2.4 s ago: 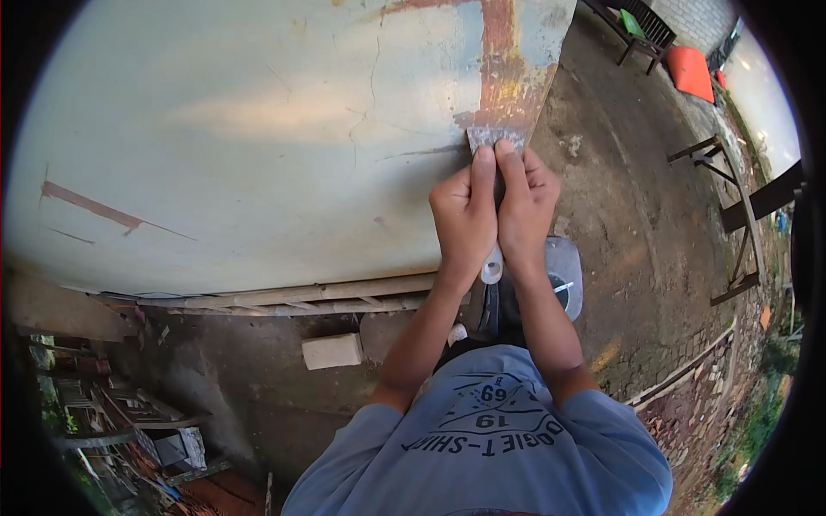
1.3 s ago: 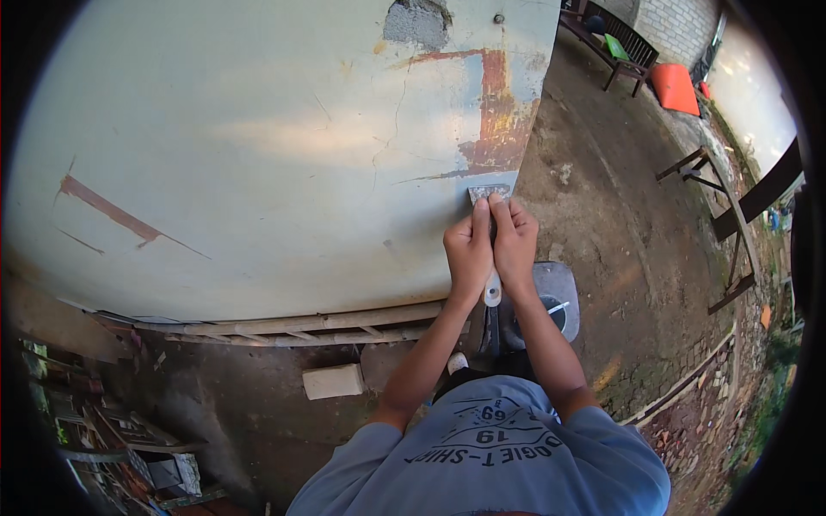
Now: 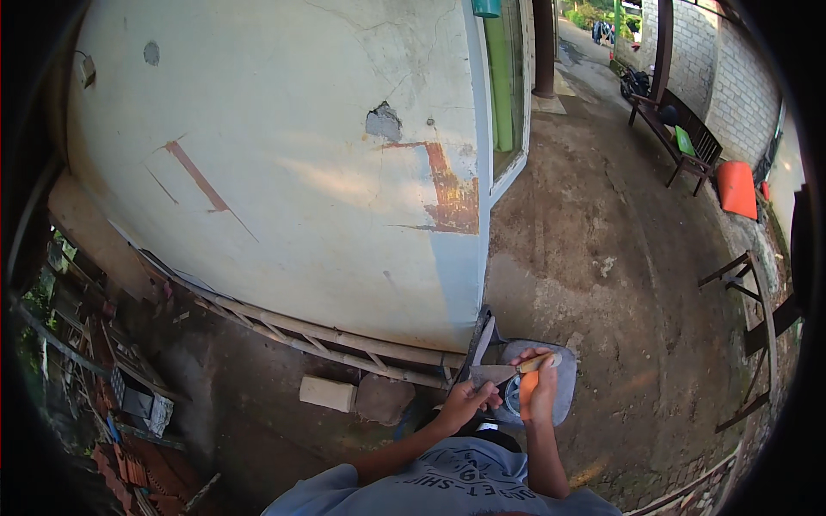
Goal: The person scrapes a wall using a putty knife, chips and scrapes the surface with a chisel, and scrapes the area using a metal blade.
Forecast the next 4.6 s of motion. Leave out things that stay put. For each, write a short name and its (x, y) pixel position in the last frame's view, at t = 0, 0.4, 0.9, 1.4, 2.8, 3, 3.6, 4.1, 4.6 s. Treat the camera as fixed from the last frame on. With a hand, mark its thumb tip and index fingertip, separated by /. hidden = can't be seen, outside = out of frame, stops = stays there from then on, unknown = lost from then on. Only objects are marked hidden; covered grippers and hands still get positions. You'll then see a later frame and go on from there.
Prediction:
putty knife with yellow handle: (515, 369) (553, 310) (484, 175) (493, 185) (490, 182) (483, 175) (515, 184) (482, 177) (514, 209)
left hand: (490, 386)/(497, 391) (428, 287)/(425, 280) (317, 41)/(298, 37) (330, 44)/(310, 37) stops
right hand: (554, 357)/(539, 349) (594, 296)/(607, 266) (511, 249)/(499, 170) (507, 258)/(490, 171) (527, 247)/(515, 189) (521, 220)/(510, 169) (550, 224)/(592, 183) (503, 214)/(521, 154) (550, 274)/(544, 201)

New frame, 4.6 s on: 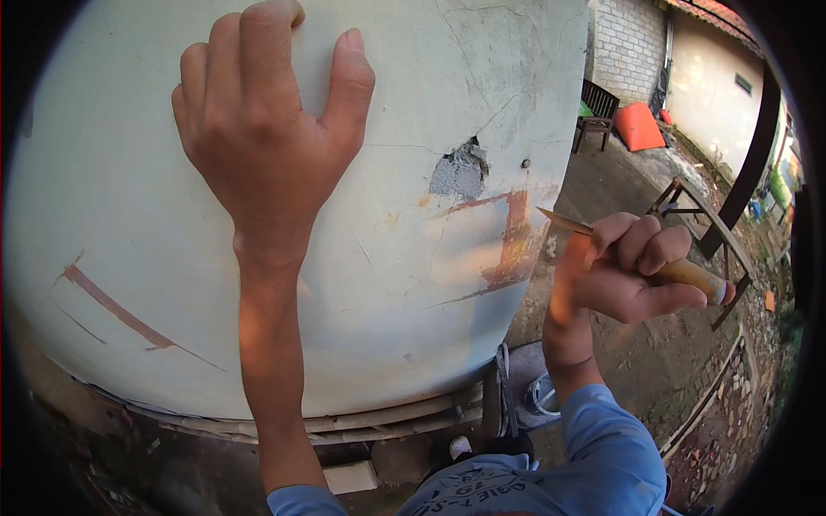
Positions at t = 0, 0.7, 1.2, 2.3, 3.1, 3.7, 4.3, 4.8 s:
putty knife with yellow handle: (631, 250) (589, 226) (609, 230) (637, 259) (600, 221) (619, 228) (612, 235) (608, 232)
right hand: (694, 299)/(670, 236) (697, 321)/(654, 254) (692, 290)/(617, 230) (723, 319)/(736, 194) (685, 297)/(640, 224) (693, 280)/(675, 228) (685, 278)/(692, 251) (680, 270)/(642, 236)

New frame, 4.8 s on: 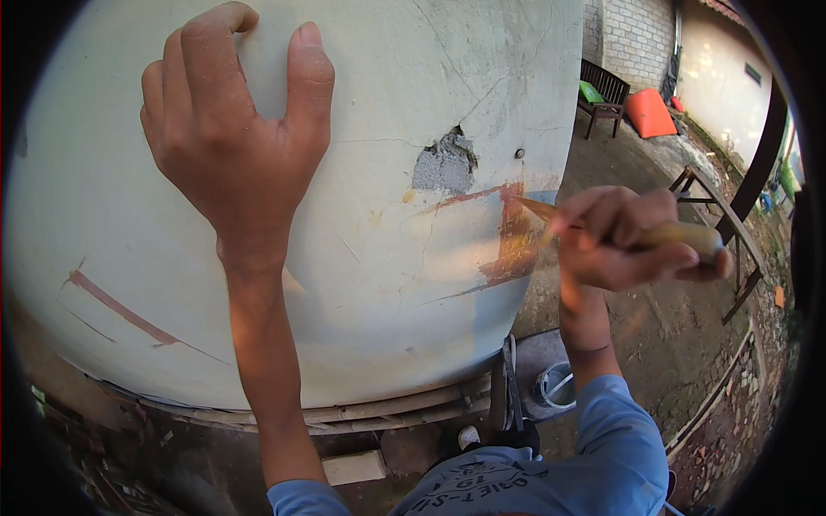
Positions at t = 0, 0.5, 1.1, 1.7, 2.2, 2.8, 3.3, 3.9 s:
putty knife with yellow handle: (616, 226) (621, 227) (598, 222) (633, 230) (627, 232) (602, 225) (603, 224) (635, 236)
right hand: (693, 271)/(653, 231) (700, 275)/(715, 247) (690, 291)/(659, 233) (696, 280)/(698, 232) (693, 279)/(711, 252) (678, 268)/(706, 242) (689, 267)/(698, 236) (689, 267)/(714, 247)

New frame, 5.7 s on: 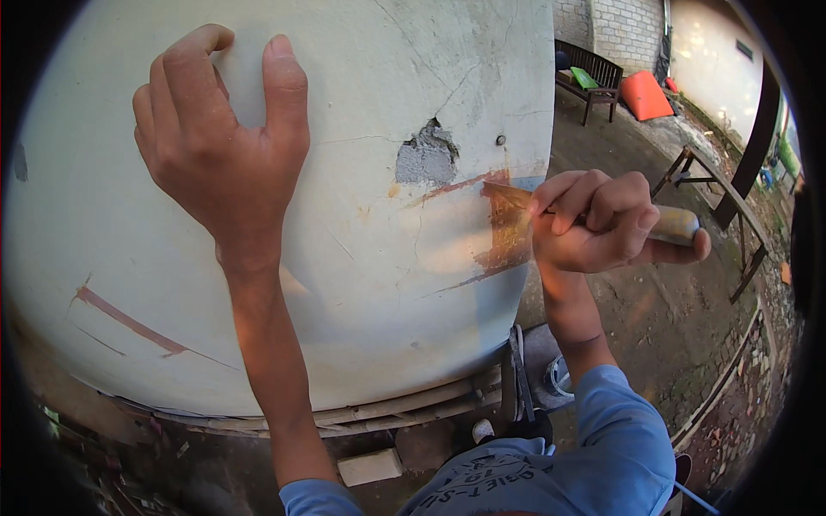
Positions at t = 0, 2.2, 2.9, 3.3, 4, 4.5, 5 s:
putty knife with yellow handle: (592, 212) (613, 220) (591, 207) (614, 218) (609, 218) (588, 216) (589, 211)
right hand: (683, 245)/(695, 232) (641, 192)/(707, 216) (635, 196)/(673, 194) (644, 189)/(729, 232) (642, 197)/(692, 212) (614, 190)/(705, 224) (632, 192)/(692, 210)

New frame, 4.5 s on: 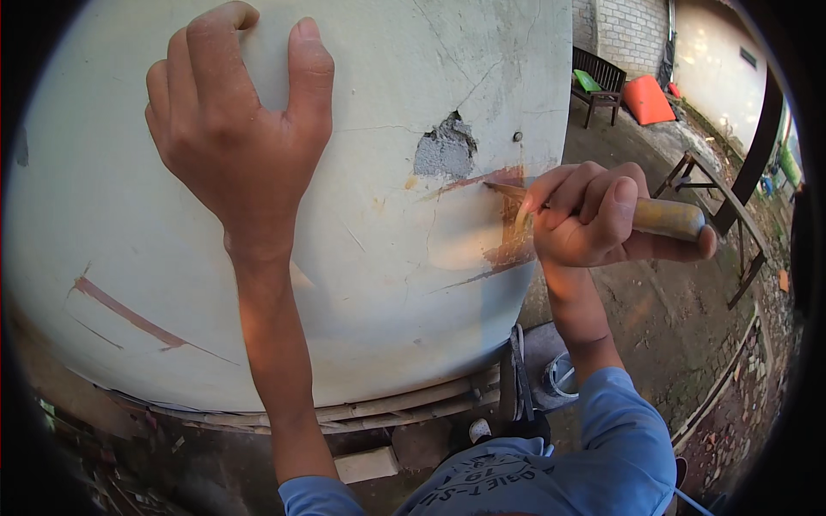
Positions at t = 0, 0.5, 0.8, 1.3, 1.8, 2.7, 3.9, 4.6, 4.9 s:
putty knife with yellow handle: (595, 208) (596, 202) (603, 208) (602, 207) (610, 203) (616, 203) (591, 202) (611, 225) (619, 222)
right hand: (621, 183)/(708, 217) (638, 185)/(696, 203) (653, 188)/(650, 192) (641, 185)/(681, 199) (655, 171)/(633, 202) (637, 166)/(717, 191) (637, 172)/(671, 170) (598, 188)/(690, 207) (625, 189)/(706, 211)

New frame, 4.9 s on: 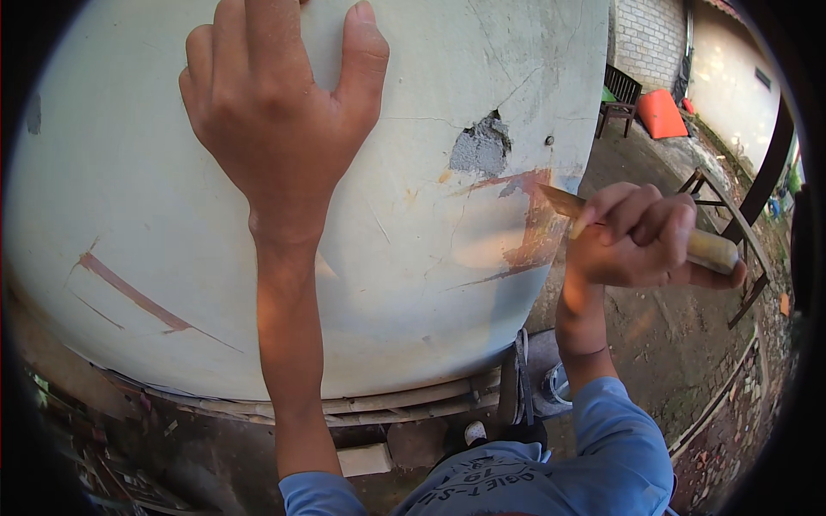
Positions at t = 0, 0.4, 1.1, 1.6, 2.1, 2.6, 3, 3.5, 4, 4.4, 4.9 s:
putty knife with yellow handle: (638, 231) (644, 236) (606, 216) (635, 227) (640, 228) (642, 231) (579, 216) (616, 224) (599, 284) (590, 352) (621, 331)
right hand: (646, 199)/(719, 226) (687, 218)/(722, 217) (625, 192)/(706, 220) (657, 201)/(689, 201) (646, 184)/(721, 229) (646, 190)/(708, 208) (628, 184)/(668, 187) (659, 213)/(708, 216) (631, 267)/(683, 255) (611, 322)/(603, 306) (657, 304)/(644, 286)

